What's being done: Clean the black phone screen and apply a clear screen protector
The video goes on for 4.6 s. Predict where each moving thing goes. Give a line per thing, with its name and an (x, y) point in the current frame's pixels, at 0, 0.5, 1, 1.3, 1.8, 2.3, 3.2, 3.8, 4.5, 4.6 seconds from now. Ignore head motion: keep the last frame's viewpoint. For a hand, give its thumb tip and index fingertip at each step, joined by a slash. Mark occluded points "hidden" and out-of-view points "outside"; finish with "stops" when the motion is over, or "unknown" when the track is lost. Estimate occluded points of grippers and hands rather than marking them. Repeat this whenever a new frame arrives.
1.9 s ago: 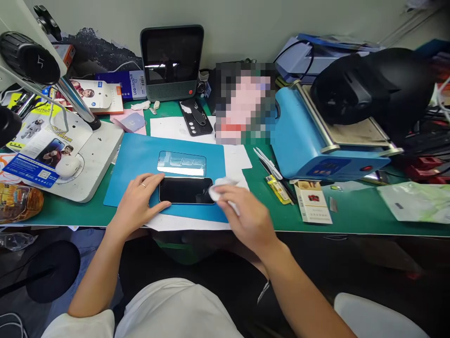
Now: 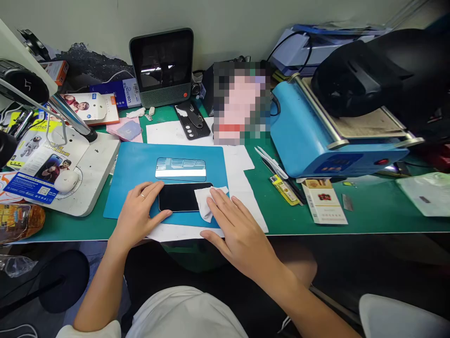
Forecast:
white cleaning wipe: (208, 202) (208, 203) (206, 192) (213, 206) (214, 204) (208, 202) (200, 203) (194, 194) (190, 205) (181, 196)
left hand: (169, 208)/(167, 182) (169, 208)/(167, 182) (168, 208)/(165, 181) (168, 208)/(165, 182) (168, 209)/(165, 182) (168, 208)/(165, 182) (168, 209)/(164, 182) (167, 209)/(164, 182) (172, 217)/(163, 182) (173, 219)/(163, 181)
right hand: (201, 231)/(203, 198) (194, 237)/(196, 199) (193, 227)/(199, 189) (191, 249)/(206, 202) (188, 245)/(205, 198) (190, 231)/(197, 201) (181, 230)/(187, 202) (175, 220)/(183, 192) (176, 236)/(179, 206) (170, 227)/(172, 199)

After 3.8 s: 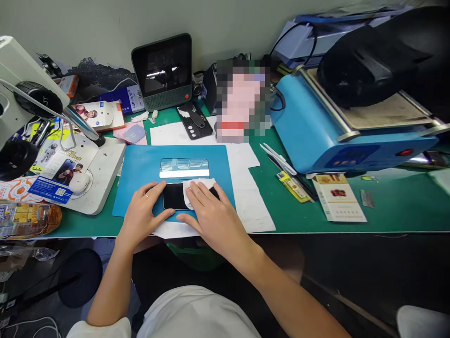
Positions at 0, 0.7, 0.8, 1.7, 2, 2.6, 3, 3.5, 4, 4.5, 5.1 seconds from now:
white cleaning wipe: (196, 192) (193, 203) (184, 194) (170, 198) (171, 201) (170, 192) (209, 192) (197, 203) (170, 202) (211, 197) (170, 190)
left hand: (171, 207)/(167, 181) (176, 215)/(166, 181) (177, 216)/(166, 180) (178, 227)/(164, 181) (175, 218)/(165, 182) (173, 215)/(166, 181) (175, 214)/(166, 181) (180, 233)/(167, 182) (169, 228)/(165, 182) (173, 228)/(166, 181) (159, 224)/(147, 175)
right hand: (178, 217)/(186, 190) (180, 233)/(182, 204) (173, 224)/(175, 197) (158, 231)/(160, 200) (152, 236)/(159, 200) (150, 229)/(157, 194) (197, 217)/(199, 189) (186, 235)/(185, 206) (160, 238)/(159, 207) (202, 227)/(203, 196) (155, 225)/(163, 189)

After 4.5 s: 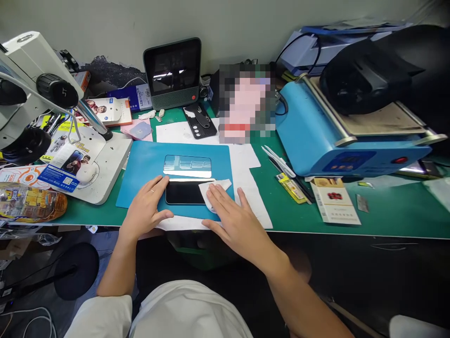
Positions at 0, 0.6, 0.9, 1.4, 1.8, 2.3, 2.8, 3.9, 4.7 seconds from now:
white cleaning wipe: (212, 192) (173, 184) (171, 193) (210, 187) (212, 191) (213, 196) (189, 191) (172, 184) (175, 185)
left hand: (175, 219)/(170, 176) (162, 213)/(152, 168) (168, 214)/(160, 169) (177, 205)/(164, 169) (176, 204)/(168, 171) (173, 208)/(168, 175) (170, 213)/(168, 175) (160, 214)/(166, 174) (160, 203)/(165, 177)
right hand: (202, 221)/(204, 192) (157, 216)/(166, 183) (157, 230)/(161, 197) (199, 214)/(200, 185) (200, 217)/(203, 188) (199, 225)/(203, 192) (173, 226)/(179, 195) (152, 219)/(160, 187) (159, 218)/(166, 186)

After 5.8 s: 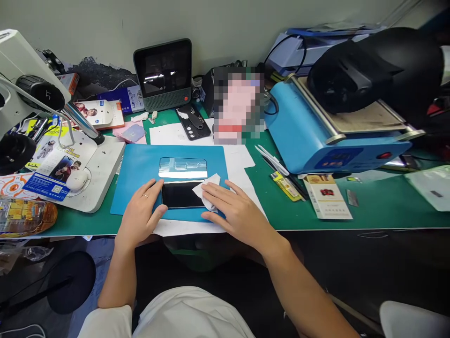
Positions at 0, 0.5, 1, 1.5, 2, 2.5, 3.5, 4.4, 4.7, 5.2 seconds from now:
white cleaning wipe: (207, 191) (213, 192) (214, 199) (214, 199) (208, 200) (194, 201) (168, 191) (213, 201) (185, 202) (216, 175)
left hand: (166, 204)/(165, 180) (173, 209)/(166, 180) (174, 210)/(168, 182) (176, 213)/(169, 182) (176, 214)/(169, 182) (177, 216)/(168, 181) (165, 224)/(163, 180) (168, 219)/(165, 181) (165, 220)/(164, 179) (166, 198)/(165, 173)
right hand: (202, 210)/(197, 193) (208, 205)/(201, 195) (214, 215)/(204, 205) (214, 218)/(203, 208) (204, 219)/(194, 208) (185, 219)/(181, 205) (157, 219)/(158, 193) (203, 224)/(201, 195) (174, 232)/(174, 204) (219, 183)/(207, 170)

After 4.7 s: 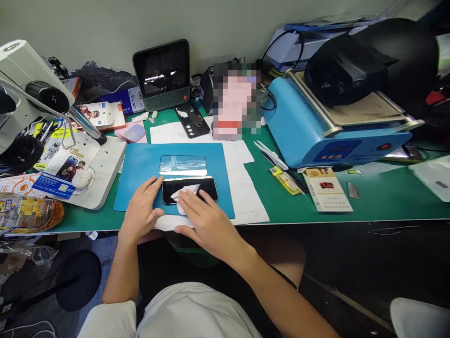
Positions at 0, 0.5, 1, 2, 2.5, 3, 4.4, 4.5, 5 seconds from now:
white cleaning wipe: (185, 197) (215, 170) hidden hidden (221, 161) stops
clear glass screen protector: (183, 165) (183, 165) (183, 165) (200, 166) (193, 186) (188, 188) stops
left hand: (166, 214)/(165, 176) (167, 194)/(166, 170) (164, 175)/(170, 151) (164, 173)/(180, 157) (169, 207)/(166, 163) (172, 210)/(172, 177) (173, 207)/(171, 182) stops
right hand: (175, 226)/(174, 200) (218, 178)/(206, 166) (208, 166)/(201, 151) (194, 156)/(183, 173) (202, 195)/(196, 168) (192, 199)/(188, 174) (193, 203)/(187, 181) stops

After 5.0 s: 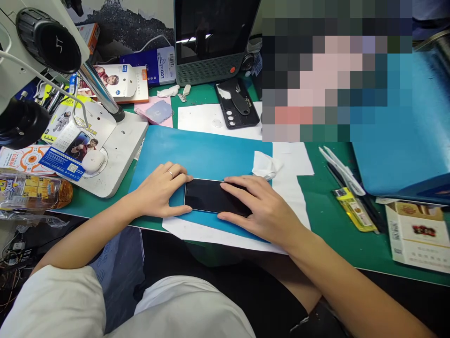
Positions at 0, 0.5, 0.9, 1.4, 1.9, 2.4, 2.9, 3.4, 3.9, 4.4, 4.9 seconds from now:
white cleaning wipe: (266, 166) (266, 166) (266, 166) (266, 166) (266, 166) (266, 166) (266, 166) (263, 169) (210, 187) (197, 187) (194, 189)
right hand: (219, 212)/(216, 185) (218, 213)/(218, 184) (218, 214)/(219, 180) (243, 220)/(253, 172) (247, 213)/(256, 172) (246, 212)/(245, 186) (246, 213)/(245, 198) (263, 180)/(257, 159) (218, 194)/(206, 195) (198, 202)/(191, 191) (193, 204)/(188, 190)

